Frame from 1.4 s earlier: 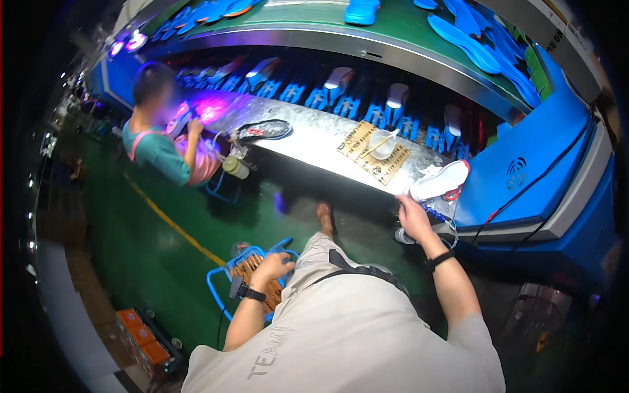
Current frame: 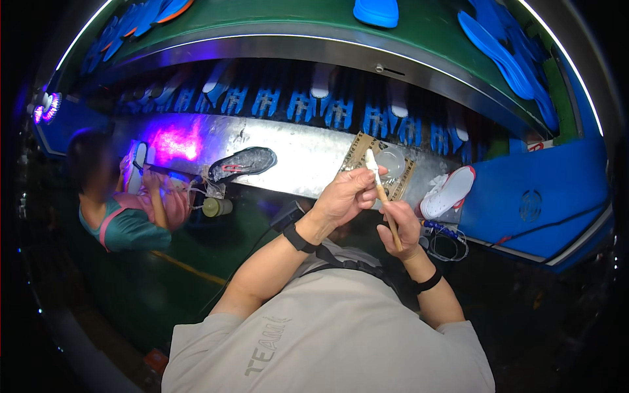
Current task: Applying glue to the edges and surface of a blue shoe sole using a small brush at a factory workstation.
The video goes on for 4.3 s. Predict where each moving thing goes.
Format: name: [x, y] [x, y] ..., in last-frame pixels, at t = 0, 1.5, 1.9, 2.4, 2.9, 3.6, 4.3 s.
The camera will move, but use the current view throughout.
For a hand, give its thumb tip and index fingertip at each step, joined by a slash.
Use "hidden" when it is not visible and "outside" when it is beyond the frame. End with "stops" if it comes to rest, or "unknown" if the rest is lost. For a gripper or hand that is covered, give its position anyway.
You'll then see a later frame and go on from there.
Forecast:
small wooden-handled brush: [384, 199] [432, 117] [431, 111] [431, 106] [435, 115] [445, 150] [392, 199]
left hand: [369, 172]/[385, 172] [409, 122]/[396, 118] [410, 121]/[395, 114] [411, 121]/[396, 114] [409, 118]/[396, 114] [426, 123]/[422, 129] [405, 181]/[407, 189]
right hand: [375, 227]/[384, 204] [429, 122]/[427, 113] [420, 106]/[416, 110] [421, 105]/[421, 100] [424, 114]/[424, 106] [430, 170]/[430, 163] [418, 190]/[445, 188]

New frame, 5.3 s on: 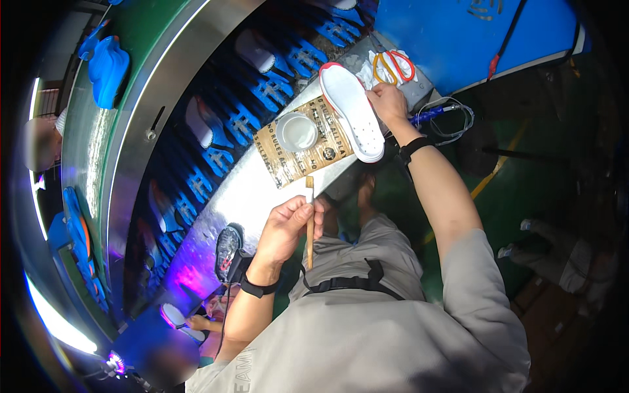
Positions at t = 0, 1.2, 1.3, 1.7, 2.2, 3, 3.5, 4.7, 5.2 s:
small wooden-handled brush: [310, 221] [323, 183] [322, 184] [323, 154] [363, 81] [372, 138] [329, 111] [338, 60] [351, 69]
white cloth piece: [378, 75] [375, 79] [375, 79] [387, 66] [428, 60] [402, 108] [354, 93] [360, 90] [361, 92]
scissors with red and yellow handles: [391, 72] [391, 72] [391, 72] [391, 72] [391, 72] [391, 72] [377, 79] [388, 135] [388, 123]
left hand: [309, 205]/[320, 212] [332, 159]/[342, 163] [331, 160]/[342, 163] [333, 128]/[342, 132] [389, 73]/[381, 58] [392, 103]/[396, 118] [348, 97]/[350, 101] [373, 69]/[370, 47] [375, 92]/[373, 77]
right hand: [369, 92]/[375, 94] [369, 81]/[370, 80] [369, 79]/[370, 78] [397, 56]/[395, 57] [429, 49]/[425, 55] [408, 120]/[402, 119] [387, 82]/[387, 64] [392, 130]/[368, 135] [396, 119]/[368, 119]

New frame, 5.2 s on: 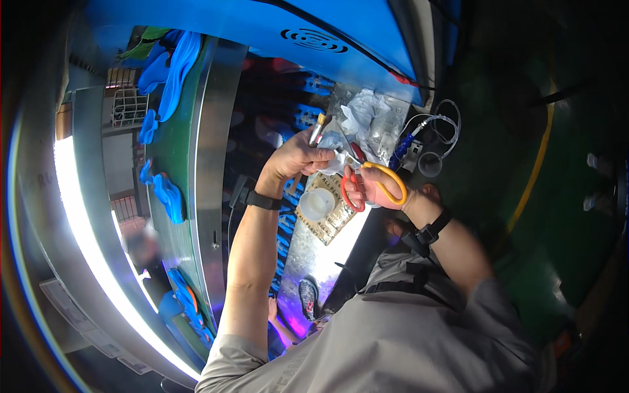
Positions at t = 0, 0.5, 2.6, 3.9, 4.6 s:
small wooden-handled brush: [310, 146] hidden [343, 231] [294, 277] [310, 287]
white cloth piece: [333, 155] [347, 153] [379, 227] [321, 270] [297, 251]
scissors with red and yellow handles: [362, 174] [367, 174] [377, 129] stops
left hand: [336, 156]/[337, 135] [348, 153]/[348, 164] [368, 223]/[370, 224] [299, 267]/[302, 258] [290, 274]/[297, 264]
right hand: [364, 169]/[346, 177] [376, 162]/[357, 177] [383, 225]/[390, 228] [299, 250]/[302, 244] [284, 248]/[278, 241]

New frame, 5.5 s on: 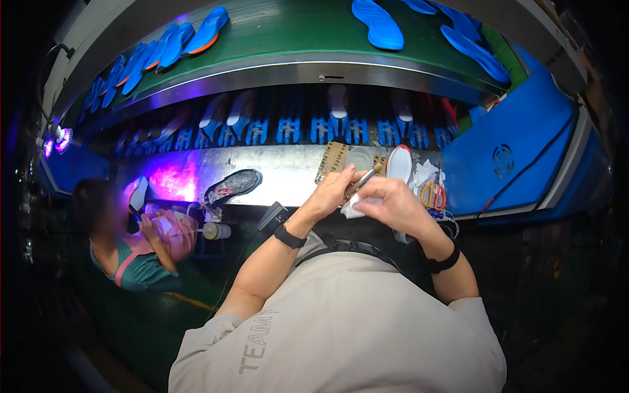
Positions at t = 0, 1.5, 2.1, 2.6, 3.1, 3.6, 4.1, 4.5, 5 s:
small wooden-handled brush: [356, 186] [351, 194] hidden hidden hidden hidden hidden [338, 216] [326, 217]
white cloth piece: [356, 206] [373, 179] [368, 196] [368, 192] [370, 191] [372, 190] [363, 174] [356, 190] [339, 188]
left hand: [355, 167]/[368, 182] [359, 183]/[366, 203] [360, 197]/[361, 206] [352, 201]/[359, 206] [352, 200]/[363, 200] [355, 203]/[365, 200] [354, 193]/[364, 193] [334, 180]/[334, 163] [332, 181]/[337, 178]
right hand: [360, 208]/[361, 199] [374, 177]/[378, 173] [366, 180]/[374, 177] [371, 172]/[374, 176] [377, 163]/[379, 171] [375, 163]/[377, 166] [361, 175]/[362, 167] [352, 194]/[350, 184] [333, 199]/[331, 187]

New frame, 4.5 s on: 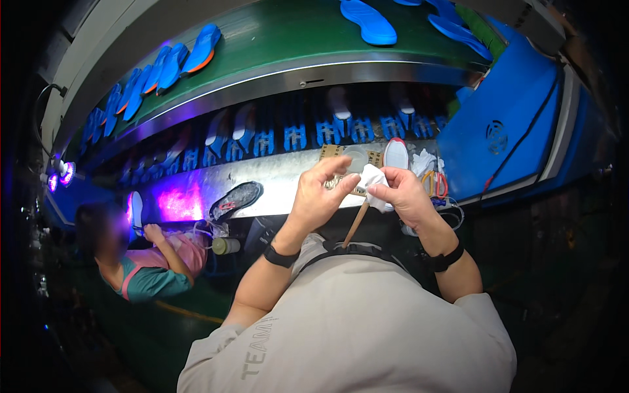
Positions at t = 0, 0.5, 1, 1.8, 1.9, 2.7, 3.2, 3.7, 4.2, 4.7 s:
small wooden-handled brush: [361, 210] [351, 212] [344, 215] [333, 215] [330, 215] [318, 219] [318, 220] [318, 216] [311, 209] [281, 184]
white cloth piece: [374, 184] [359, 184] [353, 189] [339, 189] [337, 190] [322, 195] [324, 198] [315, 193] [309, 183] [277, 155]
left hand: [353, 177]/[350, 162] [352, 178]/[356, 175] [348, 176]/[349, 177] [320, 188]/[327, 175] [317, 185]/[321, 175] [319, 193]/[324, 185] [317, 194]/[326, 177] [316, 190]/[320, 184] [308, 187]/[314, 182] [268, 150]/[282, 148]
right hand: [370, 188]/[367, 179] [355, 195]/[351, 184] [347, 200]/[346, 185] [333, 200]/[334, 189] [330, 200]/[332, 190] [327, 196]/[329, 192] [331, 188]/[331, 196] [324, 202]/[322, 194] [310, 196]/[311, 195] unknown

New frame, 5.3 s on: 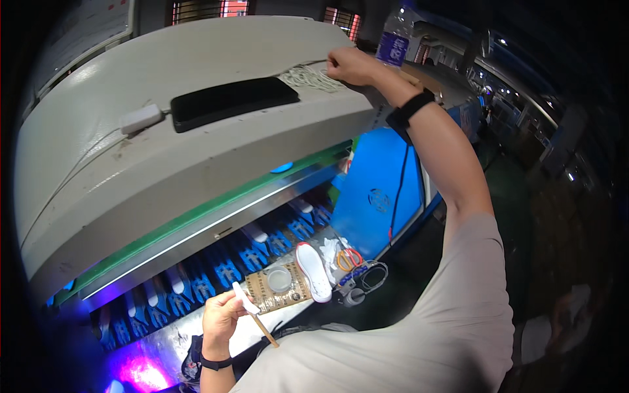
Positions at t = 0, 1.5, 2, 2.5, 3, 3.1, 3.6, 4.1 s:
small wooden-handled brush: [255, 317] [308, 333] [308, 339] [316, 342] [307, 337] [310, 338] [303, 332] [297, 338]
white cloth piece: [245, 300] [317, 310] [316, 316] [329, 323] [312, 316] [319, 318] [308, 313] [321, 310]
thin white rubber band: [328, 67] [324, 298] [324, 320] [317, 311] [318, 315] [322, 315] [313, 313] hidden
left hand: [238, 299]/[245, 296] [317, 312]/[290, 281] [314, 317]/[298, 300] [326, 325]/[321, 323] [306, 317]/[302, 315] [313, 320]/[309, 317] [307, 315]/[297, 314] [328, 322]/[327, 317]
right hand: [328, 71]/[335, 69] [335, 306]/[319, 289] [326, 324]/[314, 308] [316, 307]/[316, 309] [328, 319]/[329, 320] [325, 312]/[328, 315] [324, 318]/[327, 316] [319, 308]/[327, 307]

